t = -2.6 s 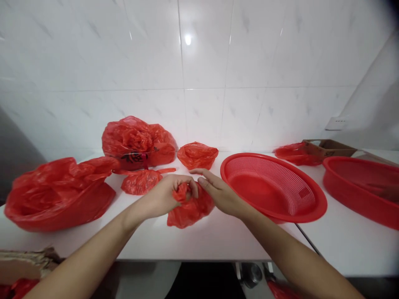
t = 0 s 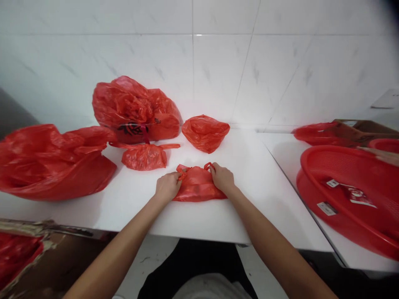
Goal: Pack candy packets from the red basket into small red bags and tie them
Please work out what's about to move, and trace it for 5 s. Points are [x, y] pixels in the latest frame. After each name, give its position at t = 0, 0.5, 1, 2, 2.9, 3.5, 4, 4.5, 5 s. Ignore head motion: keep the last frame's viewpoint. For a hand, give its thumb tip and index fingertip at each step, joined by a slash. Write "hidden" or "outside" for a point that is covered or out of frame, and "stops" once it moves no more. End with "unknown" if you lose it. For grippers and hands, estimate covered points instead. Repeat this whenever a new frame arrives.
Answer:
small red plastic bag: [198, 185] [197, 187] [191, 189] [190, 191] [199, 183] [187, 181] [136, 166] stops
crumpled red plastic bag: [205, 133] [205, 133] [205, 133] [205, 133] [205, 133] [205, 133] [205, 133] [205, 133] [220, 152]
left hand: [178, 179]/[180, 183] [181, 183]/[179, 187] [179, 185]/[180, 187] [181, 185]/[181, 189] [162, 169]/[168, 180] [191, 172]/[193, 172] [173, 175]/[176, 170] [181, 180]/[184, 175] [202, 161]/[188, 148]
right hand: [212, 167]/[211, 168] [211, 169]/[211, 171] [192, 185]/[189, 173] [193, 190]/[192, 180] [224, 163]/[228, 172] [231, 156]/[226, 163] [218, 165]/[217, 163] [203, 163]/[201, 157] [230, 168]/[227, 164]

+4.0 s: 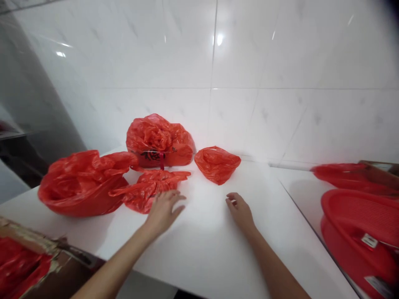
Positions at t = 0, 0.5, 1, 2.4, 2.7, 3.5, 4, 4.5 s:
small red plastic bag: hidden hidden [229, 222] [380, 268] [314, 280] outside [293, 271] [229, 241]
crumpled red plastic bag: [217, 164] [216, 166] [228, 189] [216, 169] [209, 162] stops
left hand: [181, 205]/[185, 199] [189, 212]/[193, 207] [211, 194]/[199, 178] [209, 165]/[199, 152] [256, 221]/[260, 215] [233, 236]/[237, 230] [219, 210]/[220, 208] [194, 219]/[195, 213]
right hand: [229, 200]/[227, 197] [213, 195]/[211, 188] [240, 206]/[237, 201] outside [316, 250]/[316, 269] outside [351, 261]/[320, 250] [296, 291]/[268, 244]

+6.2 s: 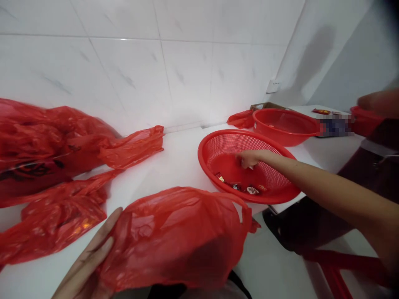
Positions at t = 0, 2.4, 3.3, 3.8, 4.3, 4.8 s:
small red plastic bag: [178, 239] [169, 234] [165, 232] [165, 232] [167, 231] [169, 233]
brown and white candy packet: [252, 190] hidden hidden hidden [242, 190] [174, 188]
small dark red and gold candy packet: [221, 178] [218, 149] [158, 220] stops
small red and orange candy packet: [262, 188] [262, 188] [262, 188] [262, 188] [233, 189] [184, 191]
left hand: [108, 241]/[111, 216] [110, 250]/[113, 216] [116, 247]/[111, 214] [120, 243]/[112, 214] [128, 237]/[119, 210] [136, 235]/[123, 204]
right hand: [243, 167]/[239, 164] [214, 158]/[213, 157] [241, 189]/[234, 173] unknown

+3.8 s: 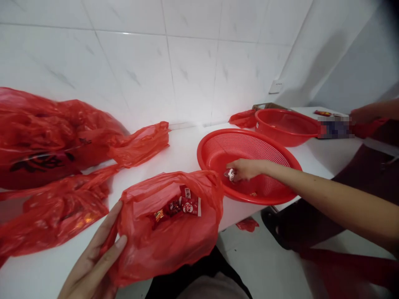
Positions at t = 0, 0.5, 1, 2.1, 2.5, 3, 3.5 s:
small red plastic bag: [168, 226] [171, 225] [173, 227] [160, 241] [146, 244] outside [123, 226]
brown and white candy packet: hidden [243, 188] [179, 183] hidden hidden hidden hidden
small red and orange candy packet: [254, 194] [228, 189] [192, 183] hidden hidden hidden hidden
left hand: [126, 234]/[117, 207] [134, 229]/[124, 203] [143, 227]/[128, 198] [94, 259]/[76, 233] outside unknown

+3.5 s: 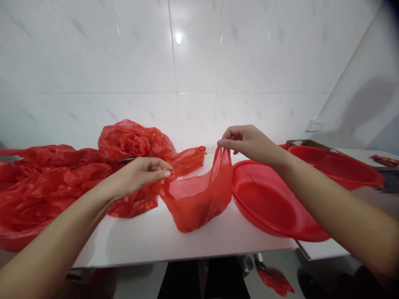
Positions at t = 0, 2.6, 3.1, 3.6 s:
small red plastic bag: [198, 199] [170, 185] [168, 189] [176, 193]
left hand: [171, 176]/[172, 174] [177, 163]/[183, 172] [177, 166]/[182, 174] [184, 166]/[188, 170]

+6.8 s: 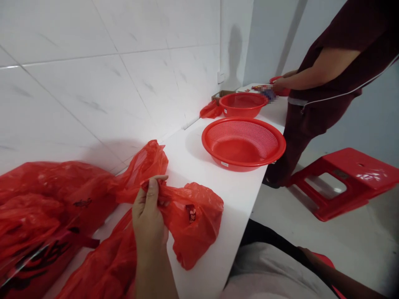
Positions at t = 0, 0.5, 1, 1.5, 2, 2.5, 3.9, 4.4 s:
small red plastic bag: [195, 223] [199, 220] [204, 222] [229, 227] [224, 222] [220, 238] [193, 208] [187, 204]
left hand: [155, 179]/[164, 177] [163, 177]/[170, 177] [167, 178]/[173, 172] [191, 189]/[184, 173] [165, 197]/[170, 179] [201, 206]/[206, 203] [169, 218]/[170, 220] [166, 229]/[168, 229]

